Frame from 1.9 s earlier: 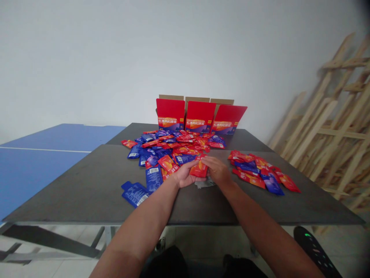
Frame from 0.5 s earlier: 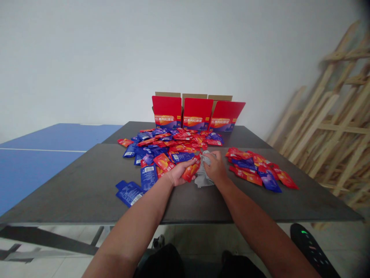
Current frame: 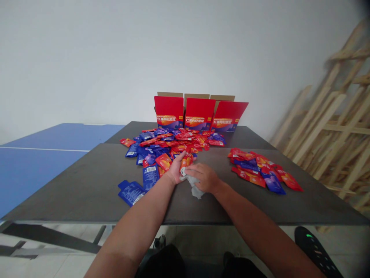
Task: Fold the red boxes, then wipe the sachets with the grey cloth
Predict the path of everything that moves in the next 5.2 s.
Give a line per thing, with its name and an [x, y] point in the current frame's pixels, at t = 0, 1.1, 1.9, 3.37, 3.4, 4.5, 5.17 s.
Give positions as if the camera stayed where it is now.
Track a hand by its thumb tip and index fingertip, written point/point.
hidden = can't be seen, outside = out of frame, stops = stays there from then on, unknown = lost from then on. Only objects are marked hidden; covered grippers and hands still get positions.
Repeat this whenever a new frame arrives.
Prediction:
grey cloth: [195, 185] [196, 186] [203, 177] [197, 184] [196, 185] [204, 175] [199, 179]
red sachet: [187, 161] [189, 161] [189, 161] [189, 161] [189, 160] [189, 163] [190, 171]
left hand: [186, 152]/[196, 158] [192, 156]/[194, 165] [191, 155]/[192, 156] [188, 153]/[197, 156] [188, 153]/[197, 157] [188, 154]/[197, 158] [198, 159]/[199, 166]
right hand: [194, 180]/[184, 174] [192, 180]/[185, 172] [208, 156]/[209, 152] [195, 174]/[190, 167] [193, 177]/[187, 170] [207, 157]/[209, 153] [198, 165]/[198, 157]

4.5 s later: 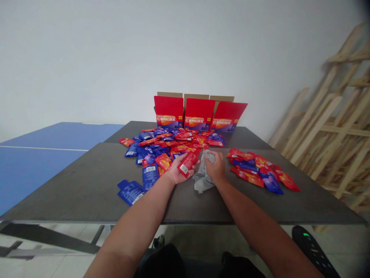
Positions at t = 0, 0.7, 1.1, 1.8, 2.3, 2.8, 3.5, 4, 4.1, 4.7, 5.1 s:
grey cloth: [203, 175] [198, 179] [201, 176] [202, 185] [204, 174] stops
red sachet: [188, 163] [189, 171] [188, 162] [197, 166] [251, 147] hidden hidden hidden hidden hidden hidden
red sachet: hidden hidden hidden hidden hidden hidden [198, 142] [200, 142] [197, 144] [190, 156] [184, 154]
left hand: [188, 154]/[197, 158] [198, 160]/[198, 166] [190, 153]/[194, 159] [197, 157]/[191, 154] [204, 169]/[199, 159] [203, 169]/[200, 160] [203, 170]/[201, 162] [193, 157]/[196, 157] [185, 151]/[194, 155] [191, 161]/[195, 152] [183, 157]/[190, 154]
right hand: [207, 157]/[208, 153] [198, 165]/[197, 158] [203, 160]/[204, 155] [198, 162]/[199, 161] [251, 144]/[251, 146] unknown

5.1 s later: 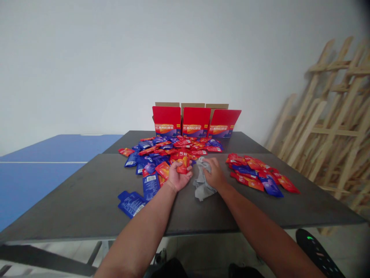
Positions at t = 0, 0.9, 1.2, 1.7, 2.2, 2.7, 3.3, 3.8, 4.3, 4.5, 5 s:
grey cloth: [203, 181] [201, 183] [207, 180] [196, 193] [202, 184] [203, 184] [201, 186] [206, 180] [194, 192] [199, 189] [205, 182]
red sachet: [184, 162] [193, 173] [195, 171] [187, 165] [192, 175] [186, 164] [192, 175] [194, 174] [189, 166] [190, 178] [193, 177]
left hand: [183, 165]/[189, 161] [194, 168]/[199, 163] [194, 171]/[199, 164] [186, 161]/[195, 164] [197, 167]/[201, 172] [186, 161]/[188, 162] [193, 165]/[195, 161] [194, 167]/[198, 165] [187, 161]/[196, 164] [191, 162]/[201, 167] [200, 174]/[203, 169]
right hand: [203, 170]/[200, 161] [200, 171]/[196, 165] [207, 162]/[205, 160] [190, 184]/[184, 178] [202, 163]/[202, 160] [204, 163]/[203, 160] [199, 175]/[193, 170] [207, 161]/[206, 159] [191, 184]/[184, 180] [196, 173]/[191, 167] [205, 162]/[204, 160]

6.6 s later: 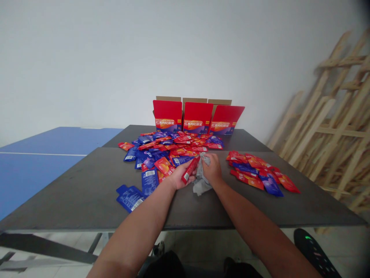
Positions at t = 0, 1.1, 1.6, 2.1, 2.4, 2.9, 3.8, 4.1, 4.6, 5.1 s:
grey cloth: [202, 178] [200, 180] [199, 181] [201, 181] [201, 183] [201, 183] [199, 189] [199, 189] [202, 178] [199, 182]
red sachet: [190, 169] [225, 150] [229, 151] [233, 151] stops
red sachet: [214, 145] [214, 145] [214, 145] [214, 145] [214, 145] [211, 147] [200, 161] [190, 157] [184, 158] [192, 161]
left hand: [193, 160]/[197, 165] [198, 166]/[191, 154] [199, 167]/[194, 156] [198, 166]/[195, 157] [198, 167]/[195, 157] [197, 168]/[195, 157] [194, 159]/[195, 163] [191, 158]/[191, 157] [186, 157]/[182, 154] [196, 161]/[195, 155]
right hand: [203, 159]/[203, 156] [223, 151]/[223, 153] unknown

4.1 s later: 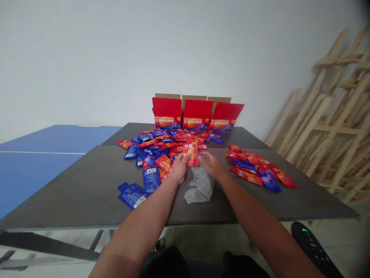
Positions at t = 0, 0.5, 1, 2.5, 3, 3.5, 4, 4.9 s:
grey cloth: [199, 186] [203, 175] [201, 179] [198, 176] [203, 176] [192, 183] [198, 176] [197, 182]
red sachet: [191, 154] [186, 155] [194, 157] [192, 166] [196, 166] [189, 157] [193, 167] [190, 156]
left hand: [192, 155]/[192, 155] [187, 155]/[183, 151] [197, 158]/[196, 153] [193, 157]/[202, 160] [194, 158]/[199, 160] [188, 154]/[193, 161] [196, 159]/[199, 162] [191, 154]/[190, 153]
right hand: [198, 158]/[197, 156] [203, 161]/[201, 155] [197, 166]/[192, 164] [198, 162]/[193, 157] [208, 154]/[204, 151] [188, 174]/[181, 172] [202, 157]/[200, 153] [193, 171]/[189, 169]

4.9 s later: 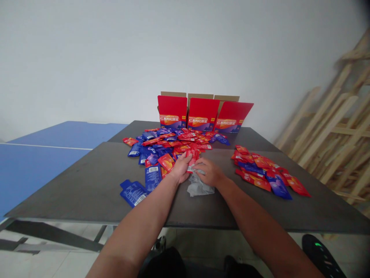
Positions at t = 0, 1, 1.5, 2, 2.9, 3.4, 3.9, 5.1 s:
grey cloth: [199, 184] [204, 176] [196, 183] [200, 180] stops
red sachet: [193, 157] [193, 163] [191, 165] [195, 167] [196, 154] [234, 153] [253, 153] [249, 150]
left hand: [194, 154]/[193, 154] [191, 154]/[196, 155] [191, 152]/[202, 163] [203, 166]/[205, 158] [190, 152]/[199, 152] [202, 160]/[201, 155] [203, 161]/[205, 158] [203, 164]/[204, 158]
right hand: [196, 172]/[191, 169] [210, 156]/[209, 154] [194, 169]/[189, 165] [207, 157]/[205, 154] [205, 159]/[200, 150] unknown

